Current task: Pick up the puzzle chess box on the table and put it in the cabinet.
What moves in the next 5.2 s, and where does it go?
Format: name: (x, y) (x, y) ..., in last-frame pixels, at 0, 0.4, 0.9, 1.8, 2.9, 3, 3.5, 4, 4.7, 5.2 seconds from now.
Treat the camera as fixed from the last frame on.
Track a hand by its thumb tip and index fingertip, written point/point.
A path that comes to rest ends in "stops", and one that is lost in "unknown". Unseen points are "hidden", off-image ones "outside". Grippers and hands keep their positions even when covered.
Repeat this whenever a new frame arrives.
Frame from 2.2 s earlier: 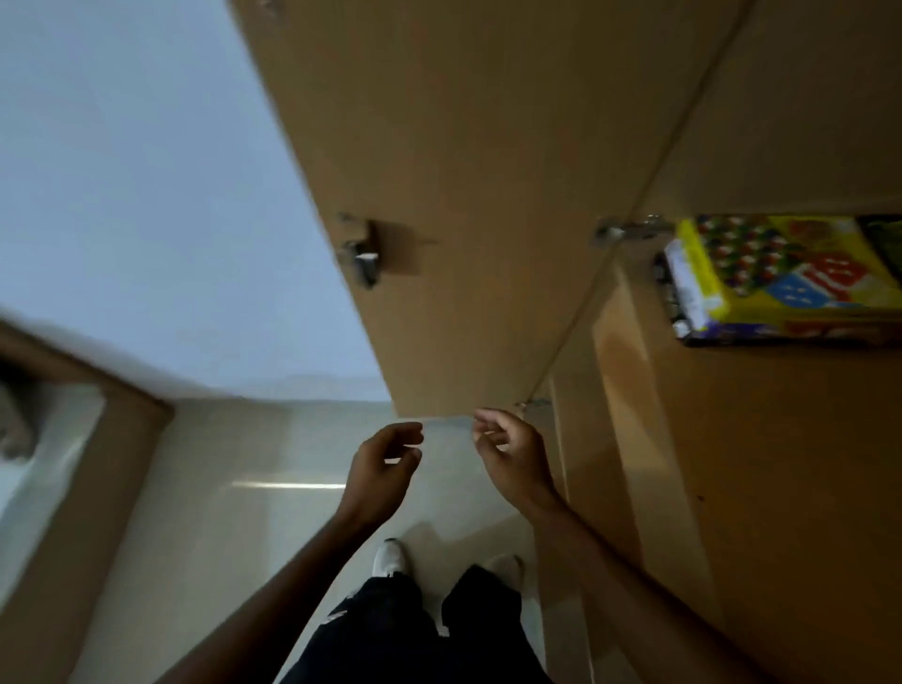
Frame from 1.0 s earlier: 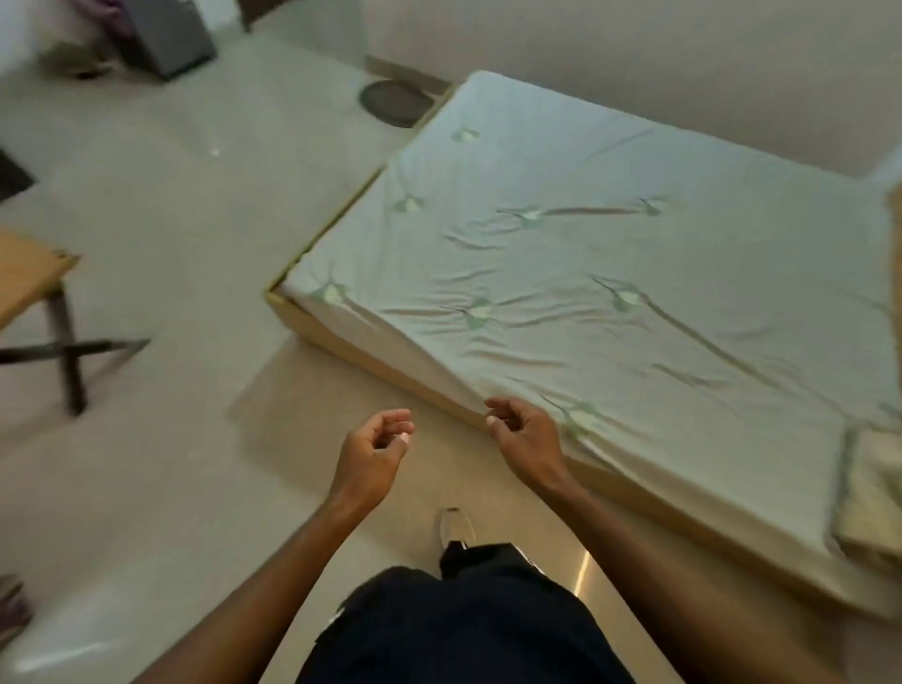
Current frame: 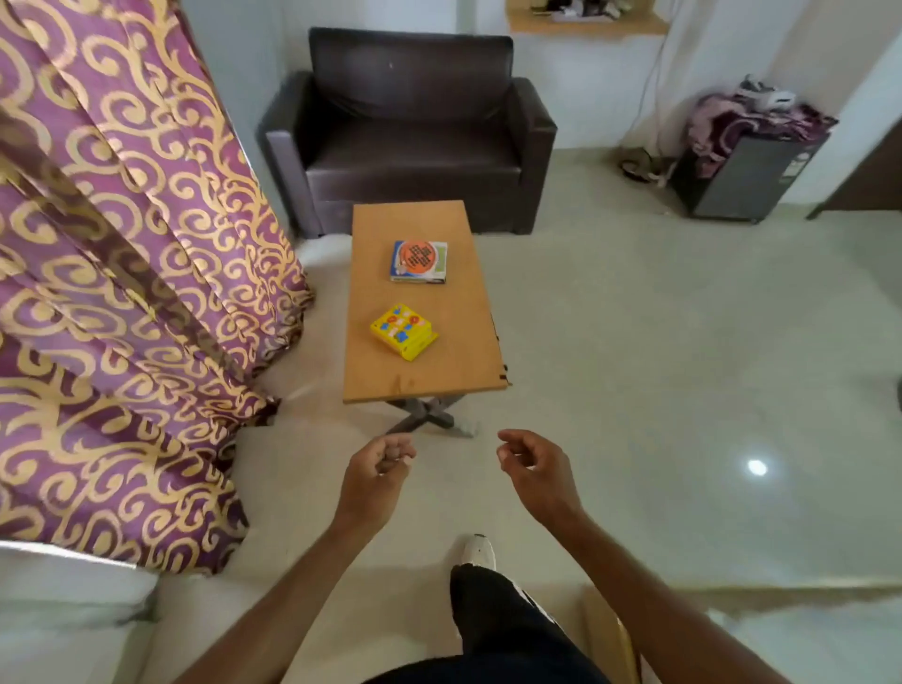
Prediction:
Brainvita puzzle box: (419, 261) (419, 261) (419, 261) (427, 258) (454, 266) (466, 284) (543, 485) outside hidden hidden
left hand: (410, 462)/(414, 443) (405, 302)/(406, 286) (401, 241)/(403, 235) (417, 264)/(407, 271) (480, 266)/(451, 271) (496, 289)/(470, 284) (615, 490)/(596, 518) outside unknown
right hand: (503, 451)/(498, 436) (467, 277)/(462, 272) (446, 225)/(443, 225) (453, 242)/(453, 234) (462, 244)/(438, 240) (469, 262)/(443, 259) (512, 449)/(483, 466) outside unknown

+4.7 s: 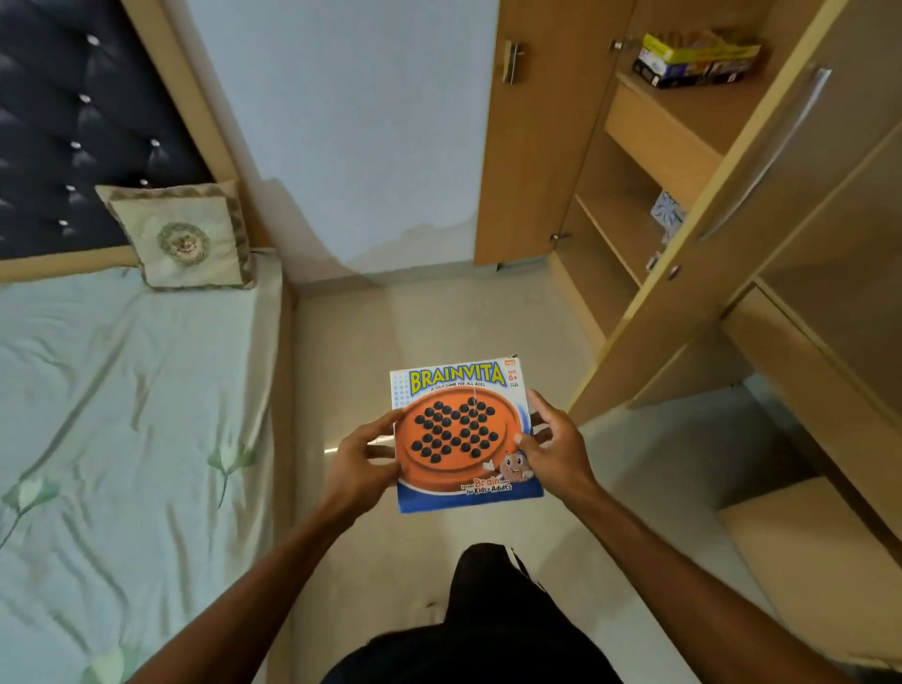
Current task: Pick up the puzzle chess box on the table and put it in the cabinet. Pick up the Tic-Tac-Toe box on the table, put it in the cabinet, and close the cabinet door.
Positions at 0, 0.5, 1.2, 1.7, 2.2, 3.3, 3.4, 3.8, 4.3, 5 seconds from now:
Brainvita puzzle box: (465, 433) (468, 214) (581, 93) (693, 26) (717, 11) (707, 12) (707, 12) hidden hidden hidden
left hand: (401, 466)/(405, 411) (424, 242)/(427, 207) (544, 105)/(557, 87) (660, 30)/(677, 16) (680, 38)/(690, 27) (580, 81)/(580, 75) (552, 91)/(553, 85) (437, 144)/(434, 135) (308, 256)/(297, 254) outside
right hand: (512, 429)/(529, 391) (500, 233)/(510, 216) (609, 117)/(615, 106) (717, 50)/(725, 41) (723, 39)/(723, 36) (622, 79)/(619, 79) (592, 91)/(589, 88) (468, 125)/(461, 124) (306, 218)/(296, 220) (226, 650)/(215, 680)

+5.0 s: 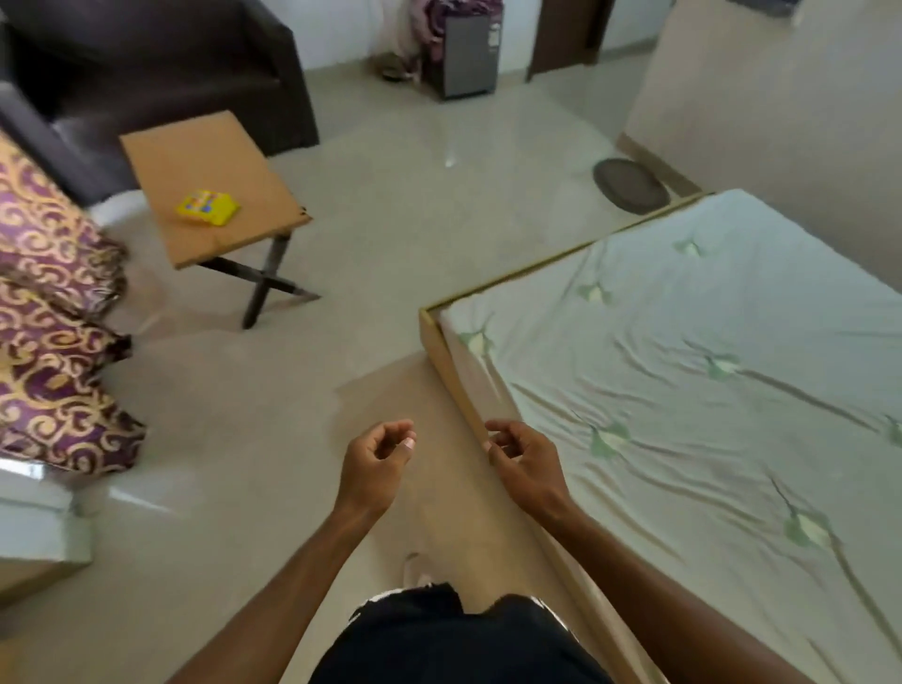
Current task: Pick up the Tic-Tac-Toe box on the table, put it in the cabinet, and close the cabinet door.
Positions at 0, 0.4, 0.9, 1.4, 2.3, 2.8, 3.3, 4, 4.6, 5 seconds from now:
yellow Tic-Tac-Toe box: (207, 207) (207, 207) (207, 207) (207, 207) (210, 199) (224, 203) (182, 177) (136, 344) (199, 639) outside
left hand: (410, 445)/(413, 430) (311, 291)/(311, 280) (218, 184)/(216, 180) (164, 176)/(164, 176) (193, 193)/(182, 195) (211, 193)/(213, 194) (180, 168)/(170, 186) (182, 325)/(163, 362) (259, 575)/(250, 650) outside
right hand: (487, 445)/(485, 429) (382, 271)/(379, 262) (272, 153)/(267, 151) (205, 161)/(203, 161) (231, 191)/(243, 193) (237, 194)/(229, 193) (194, 157)/(176, 159) (123, 314)/(90, 347) (139, 631)/outside outside

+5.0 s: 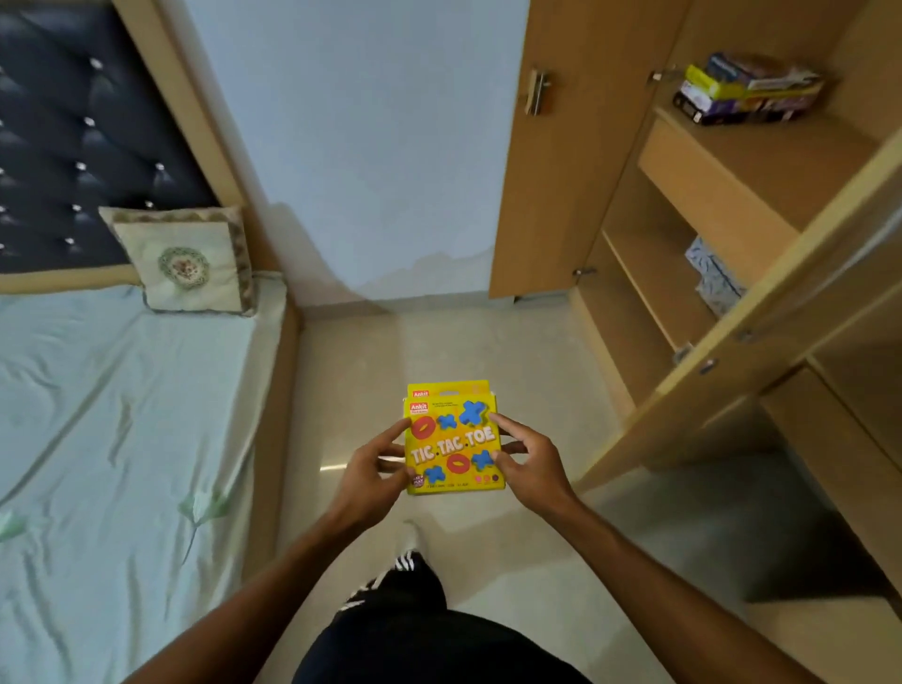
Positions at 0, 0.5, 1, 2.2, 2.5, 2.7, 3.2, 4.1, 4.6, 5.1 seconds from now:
yellow Tic-Tac-Toe box: (454, 437) (491, 258) (564, 167) (768, 49) (760, 43) stops
left hand: (410, 474)/(413, 421) (457, 271)/(464, 240) (529, 177)/(546, 150) (743, 39)/(746, 38) (719, 52)/(739, 27) (719, 50)/(739, 24) (707, 79)/(715, 70) (612, 177)/(623, 166) (696, 234)/(726, 226) (697, 233)/(748, 198)
right hand: (498, 456)/(490, 415) (522, 282)/(525, 257) (584, 183)/(593, 165) (767, 58)/(769, 53) (762, 54)/(764, 42) (760, 54)/(762, 40) (751, 81)/(754, 72) (649, 186)/(656, 177) (751, 290)/(755, 276) (741, 251)/(764, 222)

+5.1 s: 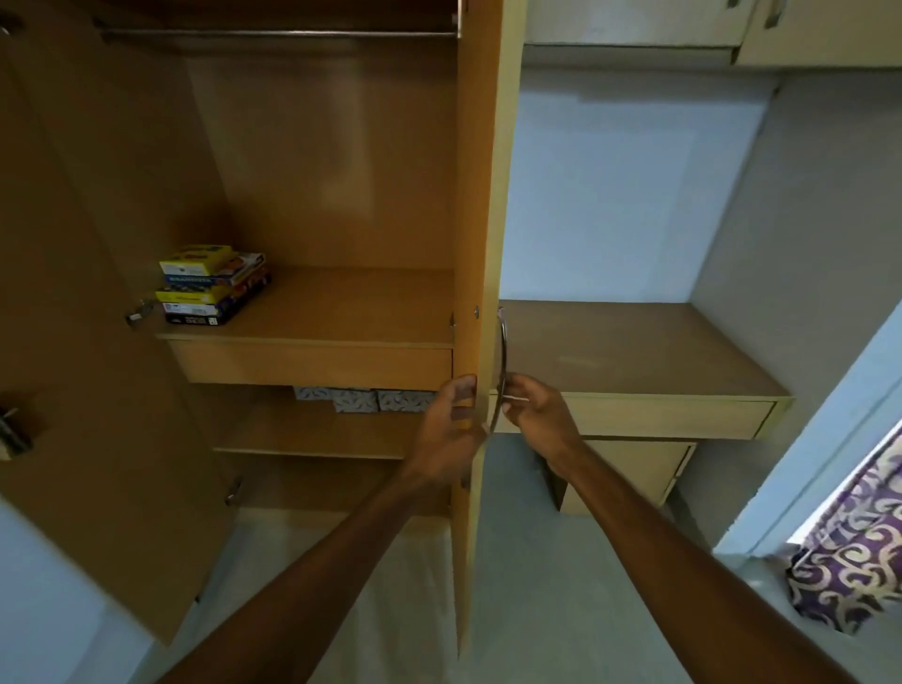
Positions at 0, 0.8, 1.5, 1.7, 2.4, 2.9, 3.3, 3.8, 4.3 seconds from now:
plain wooden cabinet door with keyhole: (482, 282) (355, 230) (351, 205) (346, 204) (199, 331) stops
wooden cabinet door with poster and latch: (77, 367) (77, 367) (77, 367) (77, 367) (77, 367) (77, 367) outside (80, 243) (158, 209)
left hand: (491, 425)/(481, 381) (248, 333)/(249, 295) (269, 285)/(271, 258) (273, 284)/(272, 254) (139, 358)/(137, 338) outside outside (133, 316)/(139, 310) (238, 282)/(241, 277)
right hand: (504, 406)/(491, 382) (271, 318)/(278, 323) (280, 277)/(288, 285) (282, 274)/(285, 281) (180, 332)/(179, 332) outside outside (154, 341)/(171, 324) (248, 278)/(287, 249)

